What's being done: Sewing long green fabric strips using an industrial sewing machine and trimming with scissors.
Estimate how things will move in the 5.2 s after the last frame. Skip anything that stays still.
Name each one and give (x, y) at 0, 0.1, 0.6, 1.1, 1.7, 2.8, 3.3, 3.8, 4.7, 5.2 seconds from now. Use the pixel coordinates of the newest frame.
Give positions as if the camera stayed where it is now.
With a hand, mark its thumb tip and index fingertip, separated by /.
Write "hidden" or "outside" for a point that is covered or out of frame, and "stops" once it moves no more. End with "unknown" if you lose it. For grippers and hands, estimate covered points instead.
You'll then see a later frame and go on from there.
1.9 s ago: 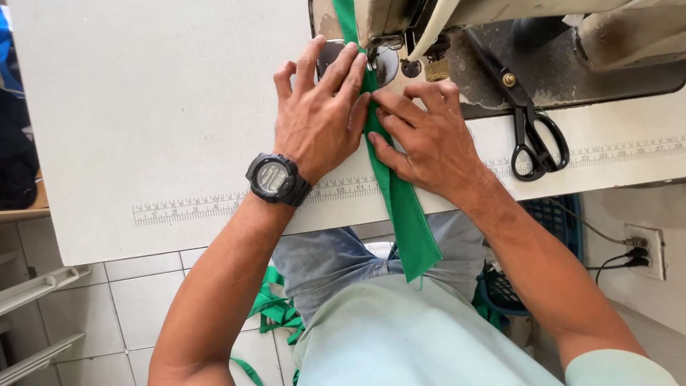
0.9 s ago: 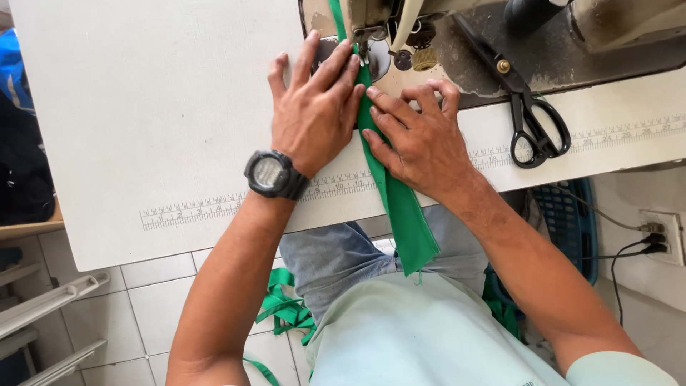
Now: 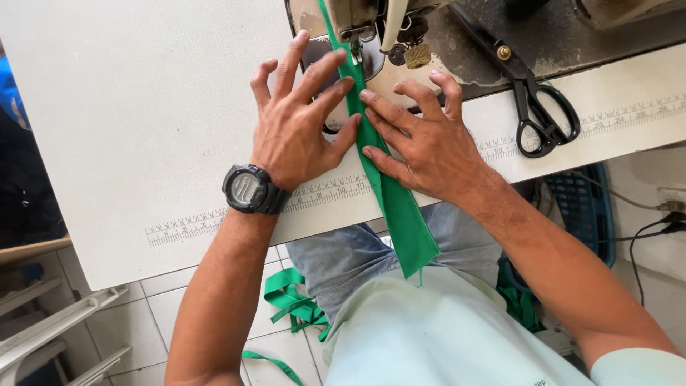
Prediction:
long green fabric strip: (372, 145) (371, 144) (375, 146) (379, 142) (380, 139) (380, 131) stops
left hand: (357, 114)/(351, 83) (358, 115)/(352, 80) (367, 119)/(357, 82) (368, 119)/(363, 82) (368, 118)/(365, 87) (367, 106)/(361, 75) (368, 106)/(351, 87) (372, 97)/(354, 81) (365, 101)/(355, 86) (368, 103)/(355, 93)
right hand: (362, 145)/(369, 112) (362, 146)/(370, 112) (364, 143)/(369, 105) (368, 142)/(369, 108) (368, 142)/(373, 110) (364, 130)/(370, 90) (364, 132)/(372, 96) (363, 129)/(372, 90) (365, 129)/(367, 89) (514, 146)/(512, 82)

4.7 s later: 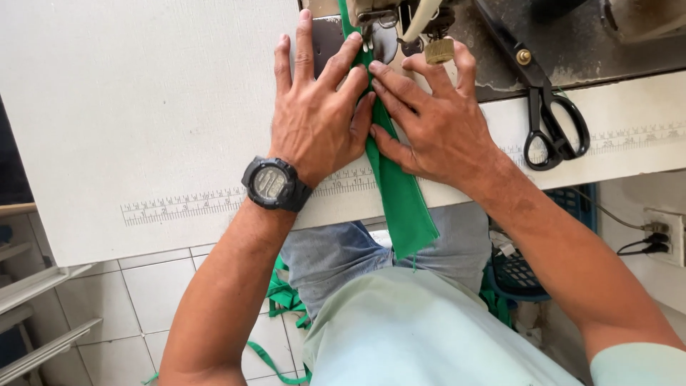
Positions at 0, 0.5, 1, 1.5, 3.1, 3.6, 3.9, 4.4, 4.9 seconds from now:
long green fabric strip: (383, 127) (383, 125) (385, 131) (380, 142) (380, 136) (379, 135) (377, 134) (381, 147) (371, 144)
left hand: (373, 93)/(364, 74) (376, 95)/(363, 82) (375, 104)/(365, 80) (407, 249)/(399, 269) (373, 90)/(364, 72) (372, 90)/(364, 73) (371, 90)/(362, 72) (415, 253)/(397, 257) (384, 252)/(374, 274)
right hand: (369, 122)/(376, 79) (528, 160)/(537, 91) (572, 235)/(571, 213) (414, 230)/(418, 250) unknown

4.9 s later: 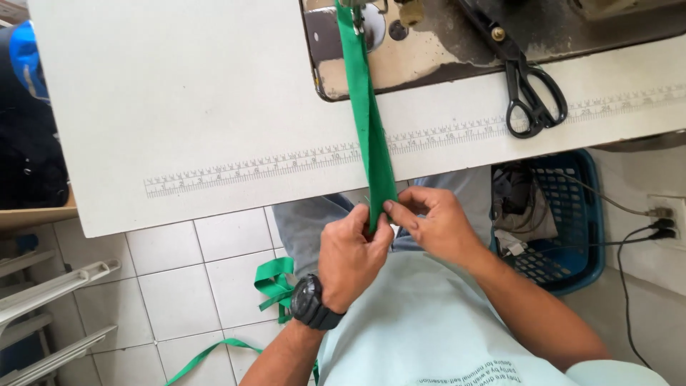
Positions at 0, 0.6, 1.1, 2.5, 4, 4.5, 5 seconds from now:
long green fabric strip: (368, 118) (368, 116) (370, 110) (379, 113) (382, 107) (377, 105) (381, 100)
left hand: (382, 216)/(373, 236) (382, 217)/(380, 236) (380, 224)/(376, 238) (374, 135)/(374, 118) (376, 73)/(366, 60) (372, 94)/(359, 64) (372, 56)/outside
right hand: (387, 206)/(392, 211) (385, 208)/(395, 192) (380, 198)/(384, 197) (400, 203)/(412, 204) (400, 197)/(414, 205) (399, 203)/(416, 208) (403, 196)/(423, 207)

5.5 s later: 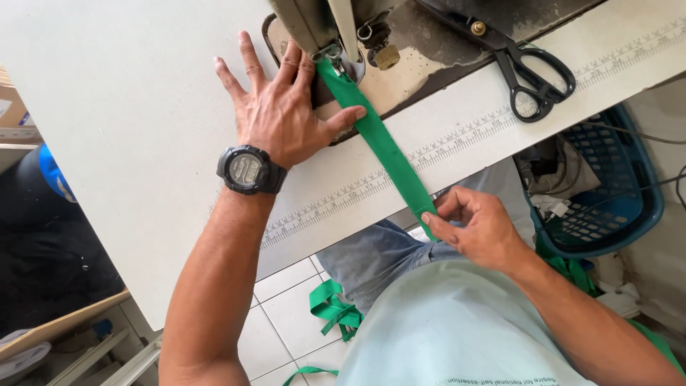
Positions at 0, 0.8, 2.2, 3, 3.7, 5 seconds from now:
left hand: (362, 115)/(307, 47) (363, 114)/(328, 70) (339, 104)/(325, 78) (340, 97)/(327, 76) (346, 106)/(327, 74) (344, 108)/(343, 84)
right hand: (424, 219)/(446, 222) (419, 223)/(438, 226) (358, 120)/(367, 122) (364, 119)/(374, 129) (359, 104)/(370, 114) (362, 105)/(375, 116)

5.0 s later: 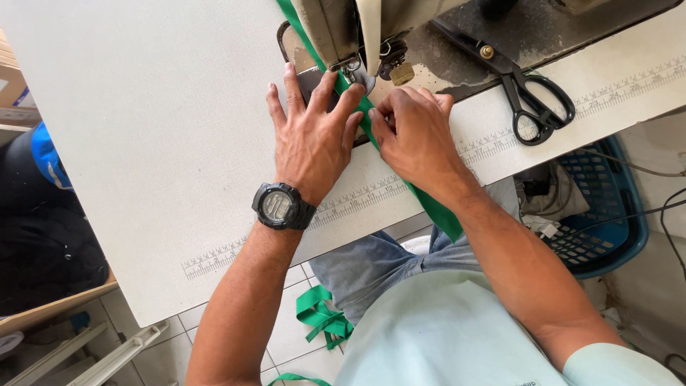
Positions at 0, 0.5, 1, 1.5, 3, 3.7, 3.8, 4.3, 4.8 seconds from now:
long green fabric strip: (377, 139) (381, 143) (391, 137) (395, 141) (381, 156) (374, 154) stops
left hand: (357, 114)/(358, 90) (358, 113)/(371, 99) (362, 110)/(374, 109) (363, 108)/(372, 109) (368, 129)/(373, 113) (358, 151)/(370, 122) (357, 153)/(370, 124) (352, 143)/(365, 121) (361, 120)/(343, 96)
right hand: (375, 113)/(386, 123) (370, 113)/(379, 117) (373, 126)/(389, 125) (377, 98)/(399, 105) (379, 145)/(378, 141) (373, 165)/(374, 146) (374, 167)/(375, 146) (377, 170)/(381, 140) (378, 167)/(372, 130)

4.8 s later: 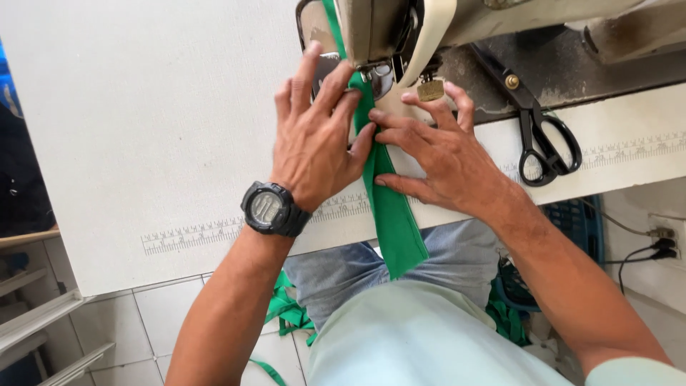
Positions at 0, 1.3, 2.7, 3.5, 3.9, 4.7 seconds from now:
long green fabric strip: (377, 161) (376, 157) (377, 156) (350, 167) (357, 163) (367, 162)
left hand: (371, 125)/(357, 94) (324, 18)/(331, 5) (366, 169)/(366, 151) (341, 208)/(324, 185) (349, 265)/(347, 234) (361, 277)/(364, 246)
right hand: (377, 179)/(379, 139) (381, 180)/(375, 148) (383, 181)/(393, 168) (365, 231)/(360, 214) (377, 218)/(368, 222) (377, 226)/(392, 220)

